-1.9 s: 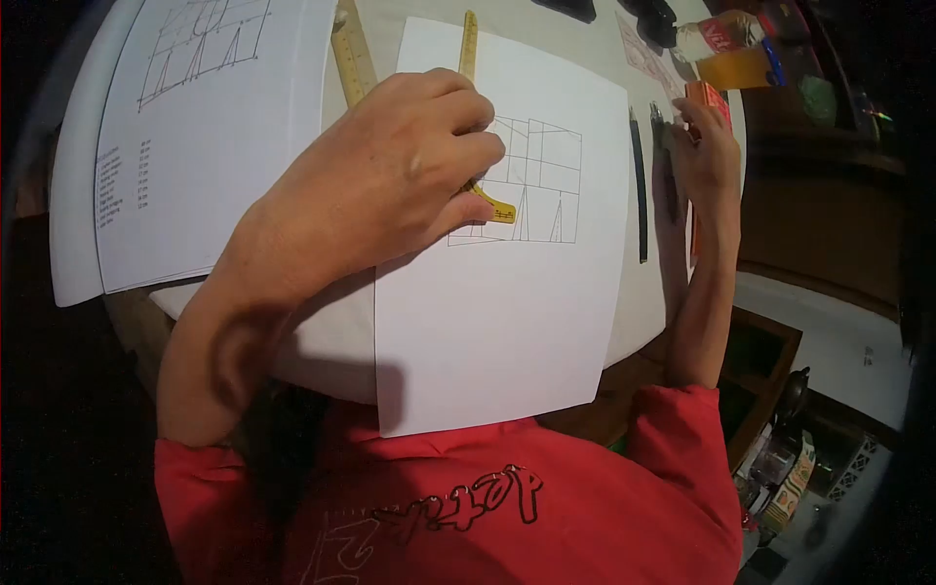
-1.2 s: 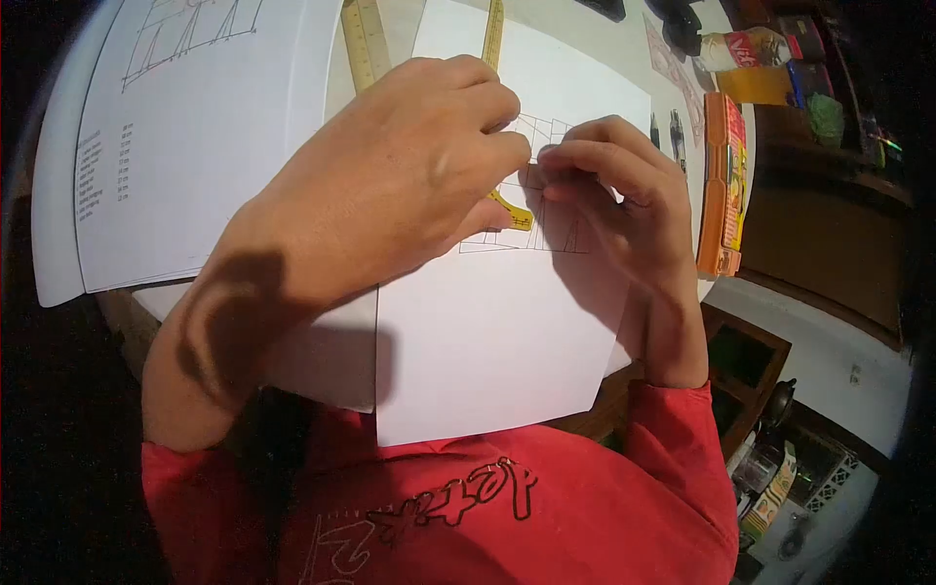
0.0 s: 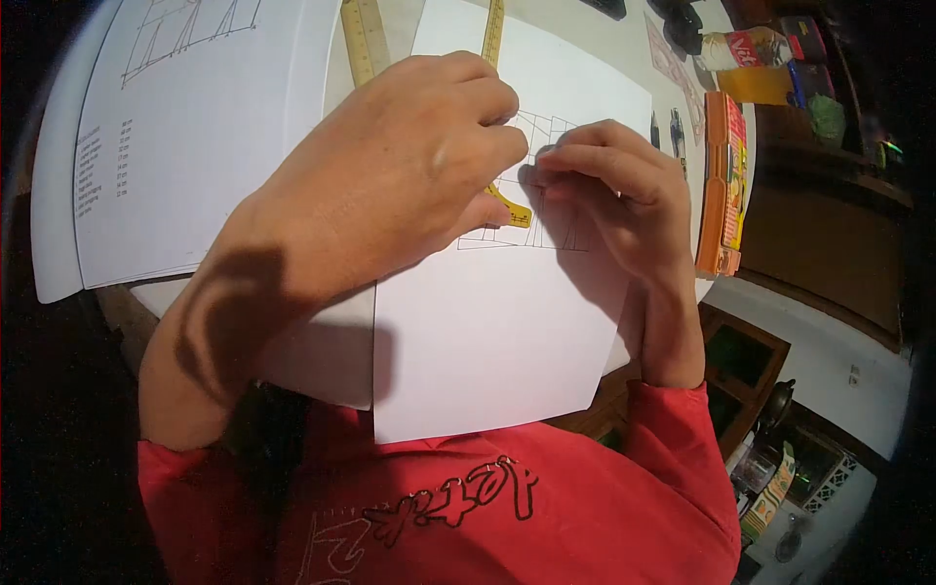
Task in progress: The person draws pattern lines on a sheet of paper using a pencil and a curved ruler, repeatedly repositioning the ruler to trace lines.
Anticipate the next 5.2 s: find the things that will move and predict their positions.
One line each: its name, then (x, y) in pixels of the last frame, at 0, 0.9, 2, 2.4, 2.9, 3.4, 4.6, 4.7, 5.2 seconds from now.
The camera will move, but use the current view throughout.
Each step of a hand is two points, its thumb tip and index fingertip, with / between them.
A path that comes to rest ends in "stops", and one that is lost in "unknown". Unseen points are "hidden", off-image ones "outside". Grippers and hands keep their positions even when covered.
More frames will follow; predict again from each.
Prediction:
dark green pencil: (654, 132) (654, 132) (654, 132) (654, 132) (654, 132) (654, 132) (654, 132) (662, 185) (726, 228)
small whitish eraser: (544, 154) (548, 157) (565, 152) (552, 176) (572, 118) (617, 119) (693, 158) stops
left hand: (483, 198)/(486, 160) (486, 196)/(488, 158) (485, 194)/(487, 156) (479, 194)/(481, 153) (497, 200)/(509, 147) (507, 198)/(502, 146) (478, 205)/(476, 165) (482, 204)/(476, 169) (489, 195)/(473, 159)
right hand: (551, 181)/(541, 170) (556, 190)/(551, 177) (558, 184)/(554, 170) (558, 183)/(552, 176) (611, 150)/(604, 131) (664, 178)/(657, 155) (660, 207)/(664, 201) (654, 200)/(657, 194) (706, 231)/(714, 196)

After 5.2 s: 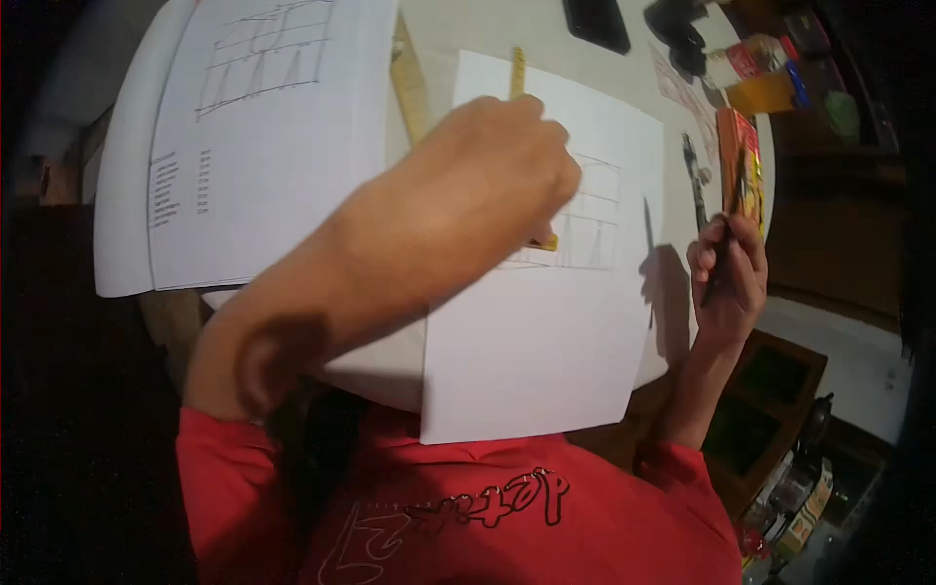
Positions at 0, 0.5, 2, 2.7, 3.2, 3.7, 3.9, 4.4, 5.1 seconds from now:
yellow L-shaped curved ruler: (546, 241) (543, 239) (519, 217) (538, 212) (547, 206) (556, 205) stops
dark green pencil: (727, 231) (716, 201) (647, 149) (650, 147) (664, 147) (661, 146) (661, 146) (661, 146) (652, 143)
left hand: (522, 219)/(508, 189) (525, 227)/(514, 181) (535, 228)/(487, 177) (516, 206)/(506, 179) (511, 194)/(512, 172) (544, 203)/(535, 172) (556, 214)/(537, 168) (569, 232)/(533, 173) (539, 210)/(529, 186)
right hand: (719, 241)/(723, 208) (728, 224)/(735, 213) (616, 162)/(607, 151) (623, 151)/(609, 141) (627, 144)/(624, 143) (617, 143)/(615, 143) (615, 142)/(614, 142) (614, 142)/(612, 143) (614, 153)/(612, 152)

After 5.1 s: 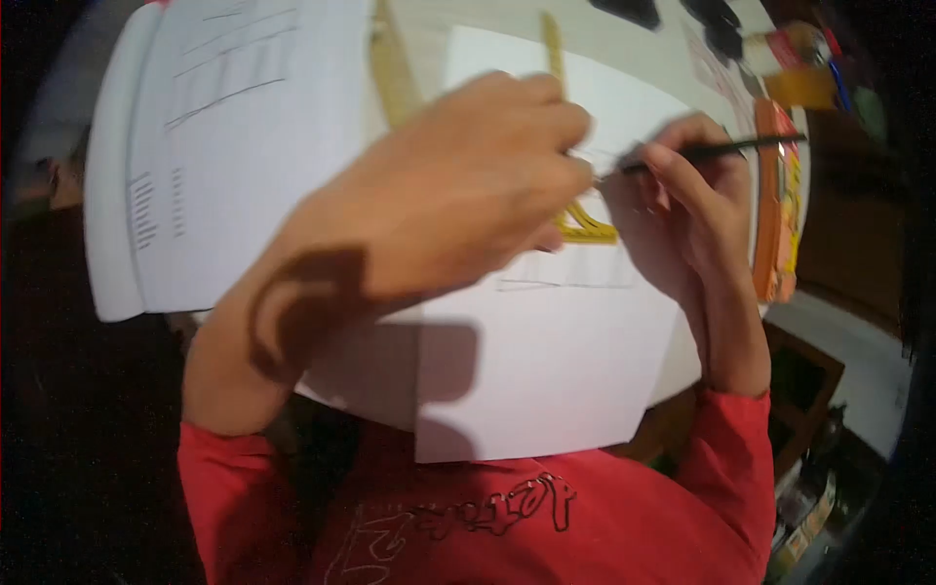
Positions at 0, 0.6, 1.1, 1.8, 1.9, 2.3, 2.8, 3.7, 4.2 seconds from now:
left hand: (555, 218)/(543, 189) (544, 203)/(538, 182) (548, 194)/(539, 184) (545, 215)/(545, 171) (546, 214)/(546, 169) (552, 214)/(546, 174) (565, 242)/(539, 181) (583, 266)/(537, 179) (579, 257)/(538, 178)

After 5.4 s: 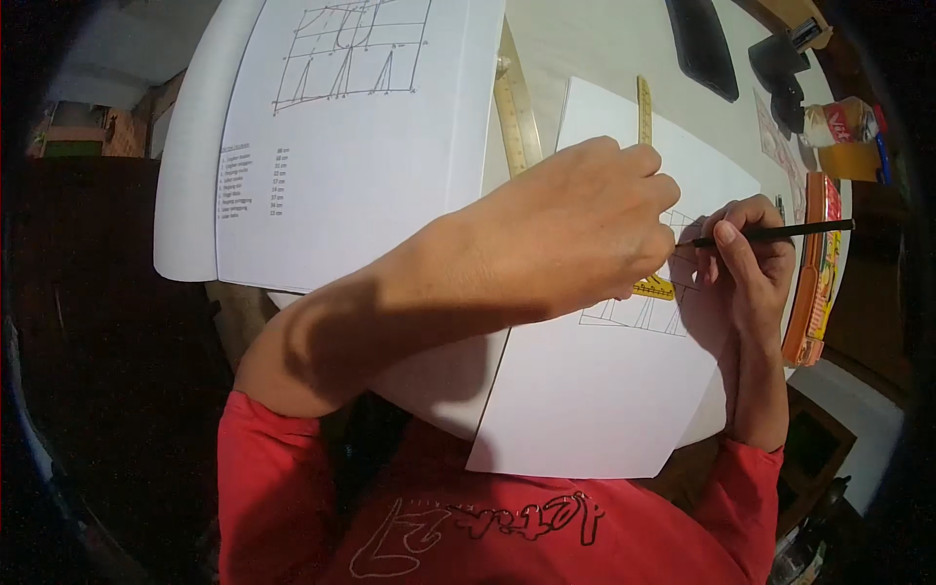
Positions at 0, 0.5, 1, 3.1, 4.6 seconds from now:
dark green pencil: (766, 234) (767, 235) (765, 236) hidden (768, 253)
left hand: (630, 265)/(622, 242) (628, 262)/(622, 241) (631, 261)/(625, 241) (638, 282)/(627, 229) (642, 286)/(627, 234)

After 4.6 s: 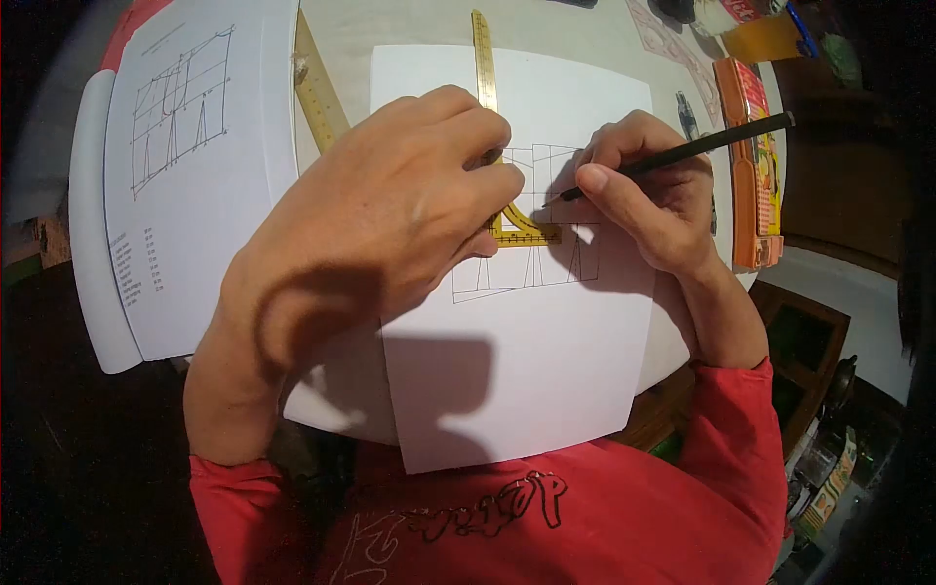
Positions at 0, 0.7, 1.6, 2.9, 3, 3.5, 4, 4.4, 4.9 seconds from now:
dark green pencil: (668, 156) (674, 147) (674, 146) (674, 151) (674, 151) (673, 146) (678, 144) (687, 263) (600, 533)
right hand: (569, 182)/(579, 185) (585, 164)/(595, 167) (584, 167)/(595, 169) (585, 173)/(593, 174) (581, 174)/(590, 174) (582, 169)/(593, 170) (585, 162)/(591, 165) (645, 240)/(653, 238) (687, 383)/(696, 383)

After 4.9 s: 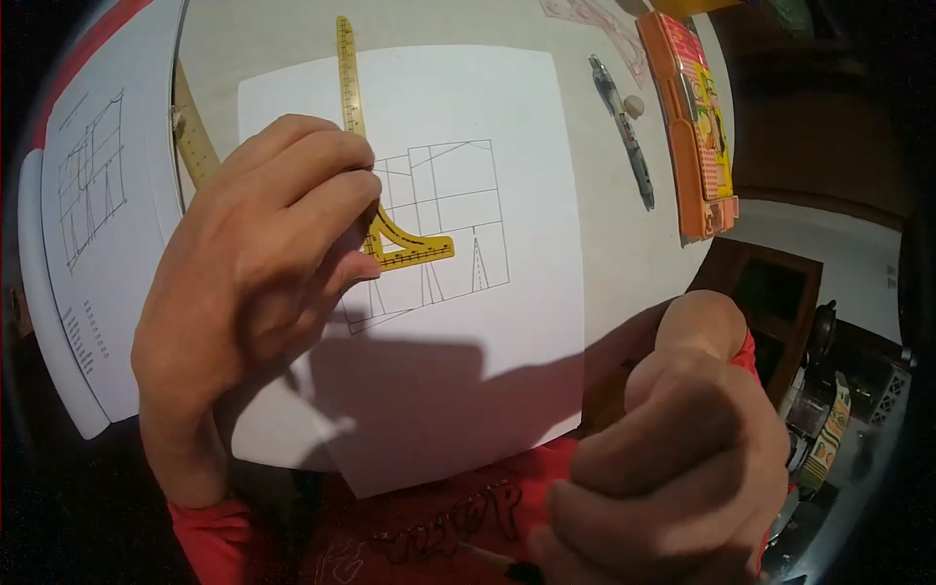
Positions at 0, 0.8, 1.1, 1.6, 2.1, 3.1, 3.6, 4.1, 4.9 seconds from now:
yellow L-shaped curved ruler: (395, 234) (400, 235) (402, 235) (392, 246) (376, 230) (389, 228) (372, 241) stops
dark green pencil: (521, 570) (571, 142) (574, 139) (553, 146) (555, 136) (560, 150) (543, 158) (546, 169) (537, 167)
left hand: (439, 289)/(362, 195) (439, 288)/(363, 211) (442, 287)/(365, 219) (365, 224)/(334, 237) (371, 256)/(324, 207) (405, 267)/(349, 199) (397, 292)/(334, 214) (386, 280)/(333, 212) (379, 278)/(333, 210)
right hand: (614, 403)/(627, 401) (456, 204)/(464, 203) (462, 191)/(474, 197) (472, 169)/(481, 174) (440, 184)/(451, 190) (443, 198)/(458, 206) (427, 203)/(443, 216) (426, 221)/(434, 227) (413, 226)/(412, 225)

